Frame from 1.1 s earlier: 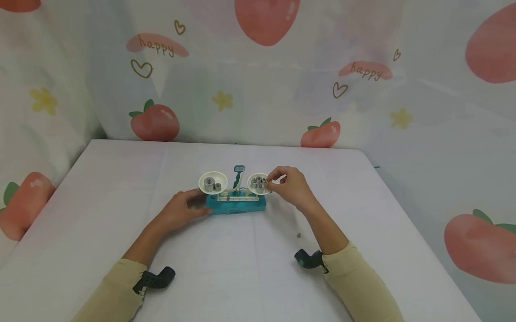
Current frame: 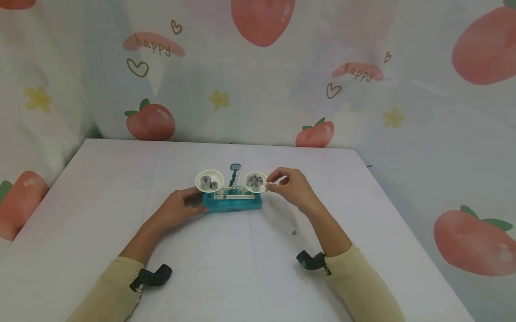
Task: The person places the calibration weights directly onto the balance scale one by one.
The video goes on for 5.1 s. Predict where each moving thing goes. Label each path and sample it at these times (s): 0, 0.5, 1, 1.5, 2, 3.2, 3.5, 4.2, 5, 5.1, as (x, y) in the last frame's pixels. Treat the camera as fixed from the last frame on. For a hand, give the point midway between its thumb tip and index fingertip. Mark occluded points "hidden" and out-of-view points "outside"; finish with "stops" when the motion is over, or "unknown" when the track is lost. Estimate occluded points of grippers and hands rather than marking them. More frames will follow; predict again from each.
right hand: (277, 183) (280, 189) (285, 197) (293, 210) (298, 220) (303, 233) (303, 233) (302, 233) (301, 228) (302, 227)

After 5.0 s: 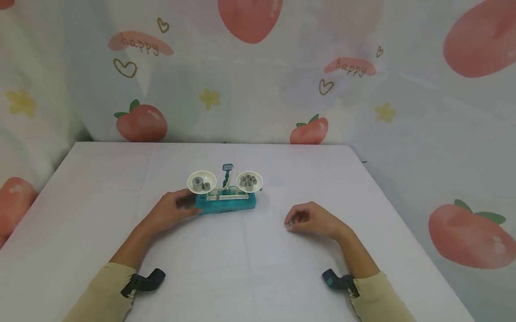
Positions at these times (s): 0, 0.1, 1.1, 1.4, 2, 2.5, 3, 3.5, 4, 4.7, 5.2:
small metal calibration weight: (287, 226) (287, 225) (283, 206) (280, 200) (274, 188) (266, 184) (259, 182) stops
right hand: (296, 226) (297, 226) (291, 208) (288, 201) (282, 187) (274, 183) (267, 182) (265, 183) (264, 183) (266, 183) (269, 183)

